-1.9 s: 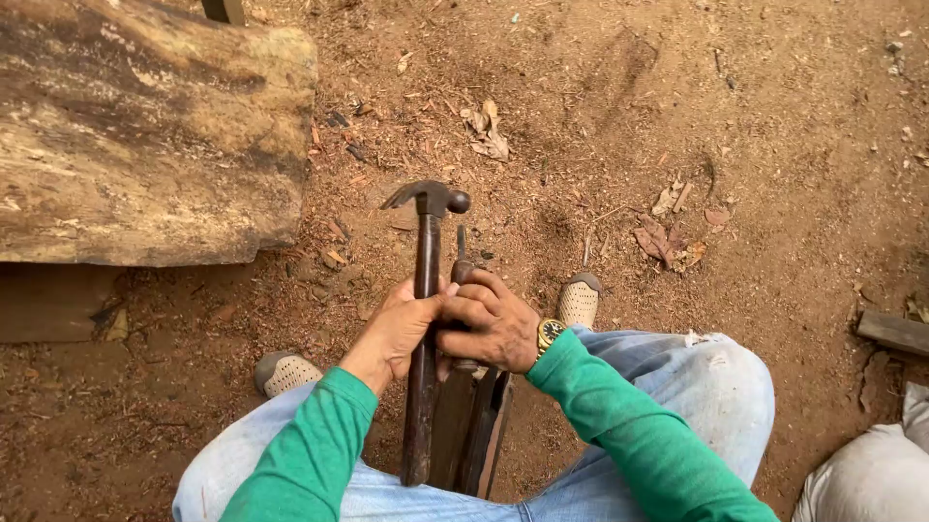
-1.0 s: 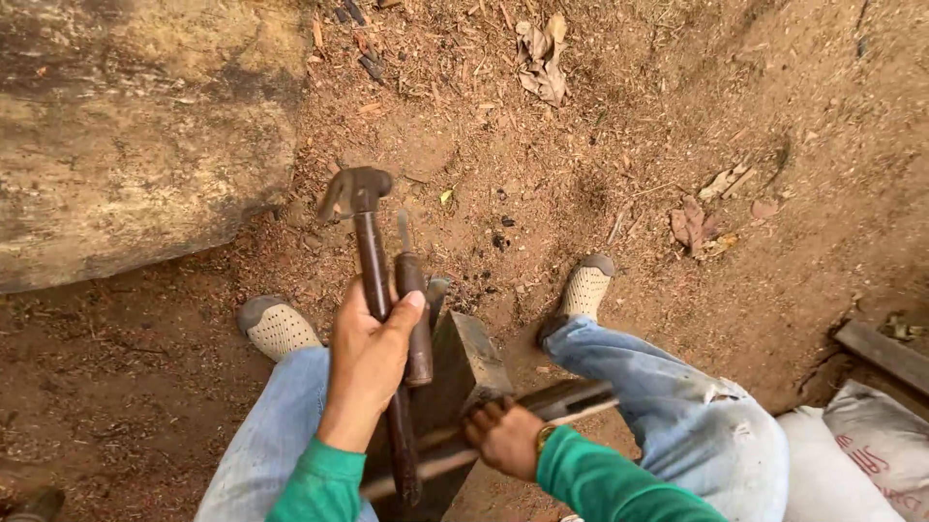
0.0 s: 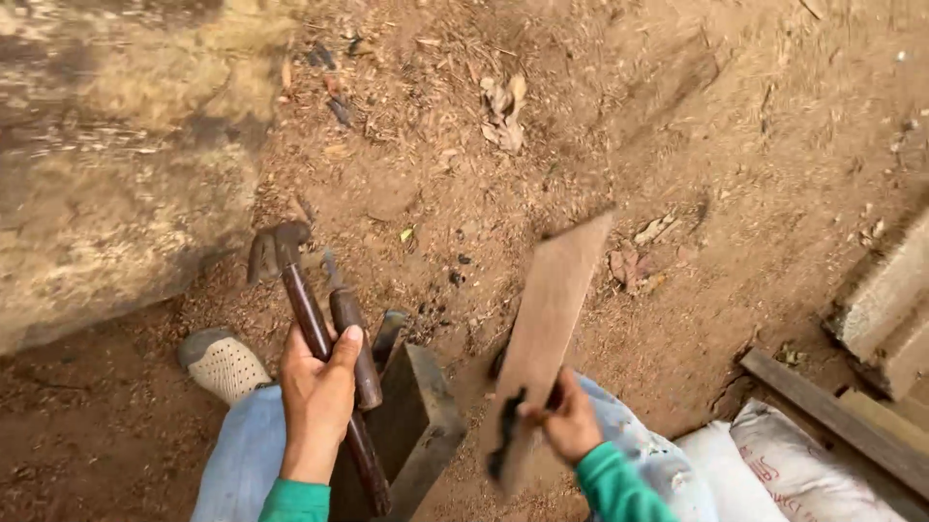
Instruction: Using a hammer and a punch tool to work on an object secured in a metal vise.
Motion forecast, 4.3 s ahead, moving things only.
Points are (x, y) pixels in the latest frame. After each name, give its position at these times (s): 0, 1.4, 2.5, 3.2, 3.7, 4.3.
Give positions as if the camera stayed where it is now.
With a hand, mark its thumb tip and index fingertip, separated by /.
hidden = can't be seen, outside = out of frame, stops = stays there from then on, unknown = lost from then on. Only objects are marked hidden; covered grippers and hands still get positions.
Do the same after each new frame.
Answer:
claw hammer with dark wooden handle: (316, 336) (377, 306) (418, 388) (480, 459) (439, 427) (454, 430)
narrow chisel with brown wooden handle: (350, 328) (417, 310) (454, 376) outside (612, 468) (605, 483)
flat wooden board with dark patch: (549, 341) (444, 466) (465, 465) (503, 521) stops
left hand: (355, 329)/(339, 320) (423, 307)/(402, 313) (460, 376)/(435, 377) (517, 436)/(513, 438) (482, 388)/(457, 395) (501, 392)/(471, 399)
right hand: (524, 407)/(534, 371) (433, 469)/(439, 470) (501, 418)/(508, 397) outside (600, 471)/(591, 450) (591, 499)/(583, 487)

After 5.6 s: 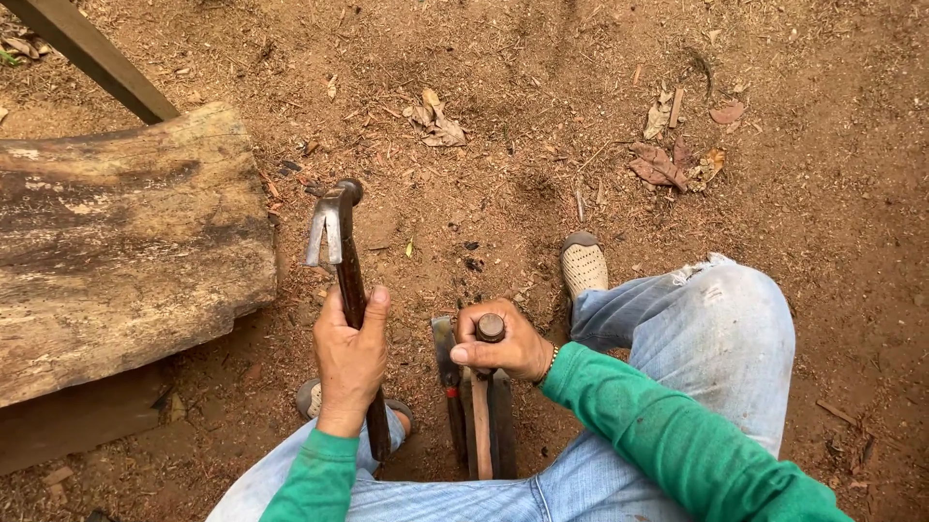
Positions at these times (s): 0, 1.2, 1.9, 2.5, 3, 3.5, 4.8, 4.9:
claw hammer with dark wooden handle: (354, 302) (370, 303) (372, 410) (383, 397) (387, 381) (346, 408) (338, 373) (337, 372)
narrow chisel with brown wooden handle: (488, 339) (485, 346) (471, 359) hidden hidden (491, 333) (481, 339) (482, 339)
left hand: (384, 290)/(375, 305) (399, 299)/(378, 307) (362, 423)/(358, 399) (375, 404)/(374, 391) (364, 394)/(365, 379) (330, 421)/(329, 393) (325, 379)/(326, 372) (322, 379)/(326, 373)
right hand: (456, 355)/(482, 353) (450, 362)/(472, 359) (445, 382)/(447, 366) (455, 379)/(460, 365) (448, 366)/(455, 354) (459, 353)/(474, 352) (446, 347)/(467, 350) (445, 347)/(468, 350)

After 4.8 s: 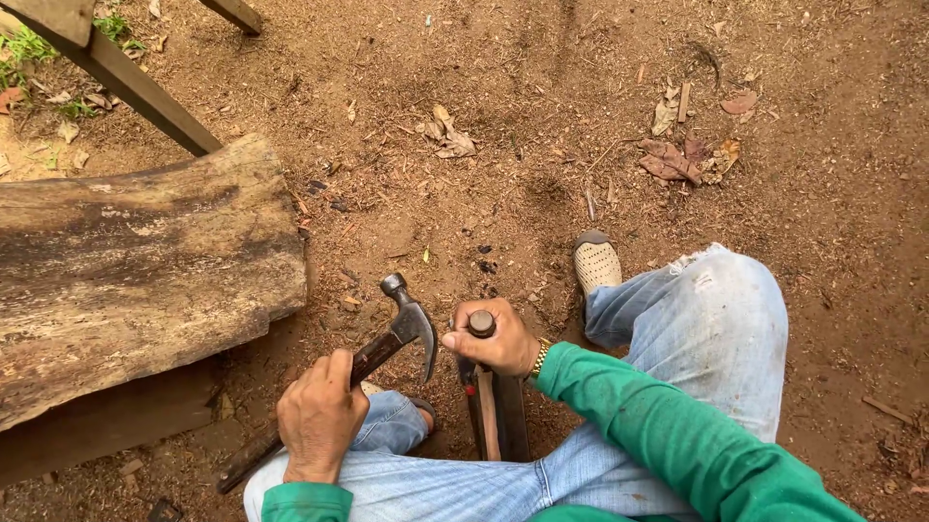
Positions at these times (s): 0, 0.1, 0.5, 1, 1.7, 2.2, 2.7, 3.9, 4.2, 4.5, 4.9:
claw hammer with dark wooden handle: (356, 368) (355, 368) (354, 367) (353, 365) (383, 383) (372, 388) (371, 364) (358, 368) (360, 371) (363, 370) (364, 363)
left hand: (344, 374)/(345, 368) (342, 375)/(344, 369) (342, 379)/(342, 368) (344, 373)/(343, 369) (398, 402)/(362, 386) (382, 394)/(375, 376) (363, 373)/(364, 358) (360, 378)/(350, 365) (358, 382)/(350, 372) (364, 380)/(355, 369) (368, 371)/(357, 362)
right hand: (446, 341)/(468, 344) (446, 341)/(469, 344) (444, 340)/(468, 343) (441, 346)/(466, 350) (450, 363)/(459, 354) (458, 369)/(465, 356) (445, 351)/(448, 340) (461, 331)/(477, 338) stops

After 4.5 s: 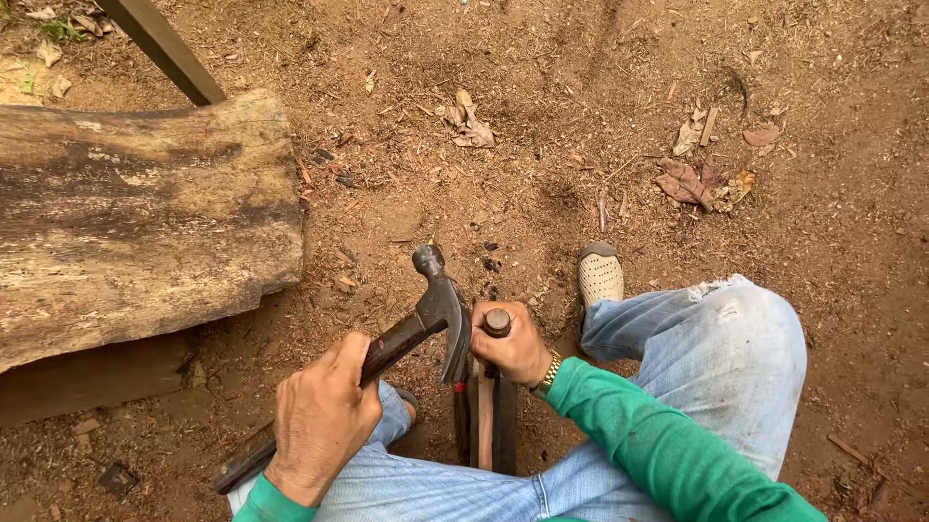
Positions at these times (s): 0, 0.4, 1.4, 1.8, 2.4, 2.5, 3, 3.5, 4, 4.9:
claw hammer with dark wooden handle: (367, 361) (372, 355) (388, 362) (385, 380) (400, 356) (406, 367) (379, 332) (398, 354) (395, 377) (380, 337)
left hand: (367, 372)/(359, 360) (374, 364)/(364, 354) (385, 371)/(391, 349) (390, 400)/(396, 361) (383, 367)/(381, 354) (390, 373)/(387, 358) (375, 348)/(369, 338) (386, 362)/(389, 344) (387, 406)/(368, 367) (369, 350)/(363, 336)
right hand: (465, 334)/(477, 344) (469, 330)/(478, 338) (462, 352)/(468, 335) (471, 361)/(474, 354) (458, 370)/(453, 346) (462, 370)/(461, 352) (465, 343)/(484, 350) (459, 358)/(464, 339) (478, 343)/(462, 339) (455, 336)/(465, 344)

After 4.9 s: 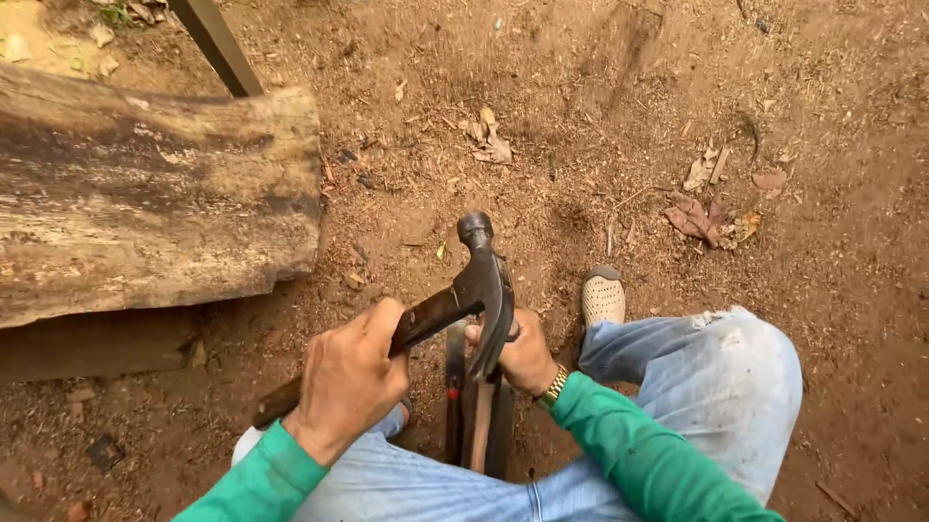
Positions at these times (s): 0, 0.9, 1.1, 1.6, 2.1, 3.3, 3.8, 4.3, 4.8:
claw hammer with dark wooden handle: (409, 328) (391, 365) (417, 329) (393, 353) (401, 345) (387, 362) (404, 345) (408, 344) (409, 284)
narrow chisel with brown wooden handle: (504, 342) hidden hidden hidden hidden hidden (509, 348) (493, 395) (474, 452)
left hand: (397, 340)/(394, 325) (397, 364)/(412, 349) (407, 336)/(402, 330) (394, 359)/(403, 340) (389, 352)/(397, 334) (408, 355)/(417, 341) (408, 355)/(412, 335) (398, 354)/(401, 333) (433, 275)/(412, 265)
right hand: (473, 337)/(480, 346) (479, 357)/(483, 341) (473, 349)/(476, 343) (463, 355)/(464, 339) (463, 365)/(475, 361) (476, 351)/(482, 350) (488, 358)/(489, 347) (474, 347)/(487, 350) (461, 484)/(480, 469)

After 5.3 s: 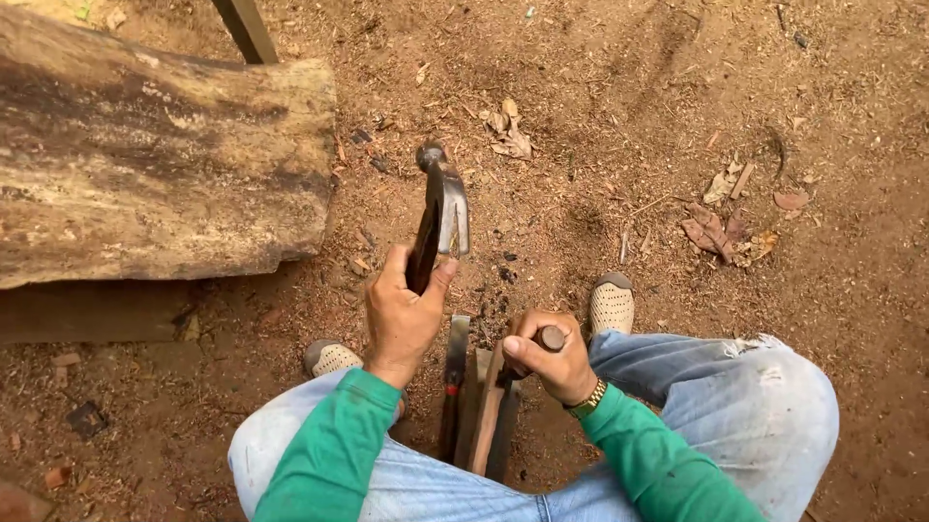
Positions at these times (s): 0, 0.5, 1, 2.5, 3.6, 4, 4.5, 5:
claw hammer with dark wooden handle: (424, 258) (449, 271) (442, 267) (439, 310) (461, 309) (452, 323) (396, 340) (432, 294)
narrow chisel with brown wooden handle: (534, 352) (522, 342) (525, 350) (525, 354) (521, 355) (526, 343) (540, 341) (560, 338)
left hand: (454, 261)/(429, 260) (475, 267)/(452, 261) (464, 269)/(442, 266) (433, 322)/(431, 299) (456, 323)/(459, 297) (460, 323)/(463, 310) (438, 335)/(444, 324) (469, 294)/(446, 284)
right hand: (510, 341)/(527, 357) (501, 335)/(517, 346) (504, 334)/(517, 346) (496, 342)/(508, 350) (503, 329)/(516, 342) (498, 338)/(505, 343) (494, 348)/(494, 325) (532, 334)/(546, 342)

